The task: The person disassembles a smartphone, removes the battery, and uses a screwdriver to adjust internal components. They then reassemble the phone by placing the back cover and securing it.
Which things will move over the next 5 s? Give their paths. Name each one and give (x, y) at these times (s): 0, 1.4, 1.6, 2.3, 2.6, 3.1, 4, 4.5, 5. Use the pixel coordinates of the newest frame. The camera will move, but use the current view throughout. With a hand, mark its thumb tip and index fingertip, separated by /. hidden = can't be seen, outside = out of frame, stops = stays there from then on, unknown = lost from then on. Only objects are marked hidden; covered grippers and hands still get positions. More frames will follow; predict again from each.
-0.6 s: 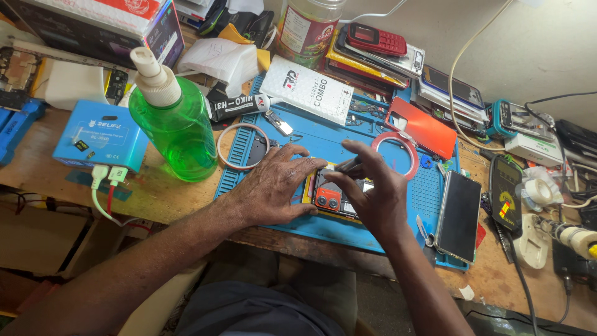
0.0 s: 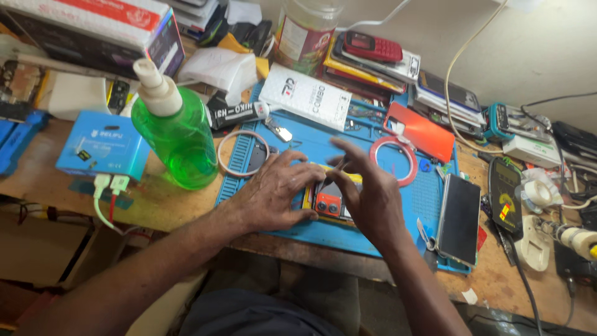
black and silver precision screwdriver: (336, 169) (337, 178) (340, 177) (378, 132) (408, 143) (452, 238) (438, 234) (439, 233) (433, 214)
left hand: (312, 216)/(323, 175) (309, 219)/(322, 177) (308, 218)/(323, 179) (307, 213)/(318, 171) (312, 199)/(320, 169) (369, 251)/(396, 221) (368, 251)/(389, 222) (360, 246)/(387, 223) (359, 241)/(390, 221)
right hand: (331, 172)/(339, 140) (329, 189)/(338, 154) (347, 179)/(365, 149) (376, 132)/(404, 102) (407, 144)/(447, 116) (444, 240)/(482, 237) (428, 237)/(464, 232) (431, 234)/(466, 229) (423, 214)/(459, 189)

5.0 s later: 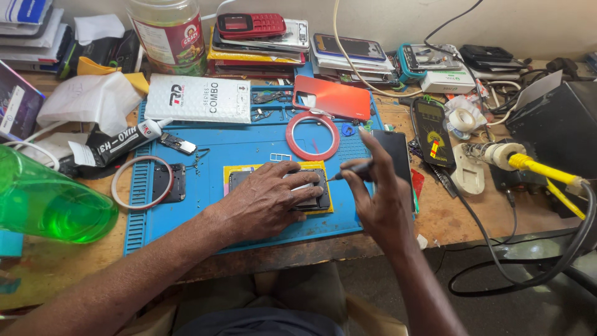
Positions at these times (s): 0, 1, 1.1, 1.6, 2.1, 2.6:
black and silver precision screwdriver: (353, 171) (338, 165) (344, 164) (345, 162) (342, 164) (305, 128)
left hand: (301, 224)/(321, 193) (300, 220)/(321, 192) (299, 220)/(322, 192) (299, 221)/(322, 194) (300, 222)/(320, 194) (240, 122)/(243, 117)
right hand: (345, 174)/(364, 138) (330, 169)/(333, 131) (330, 170)/(335, 133) (334, 168)/(340, 126) (336, 174)/(337, 133) (301, 129)/(314, 94)

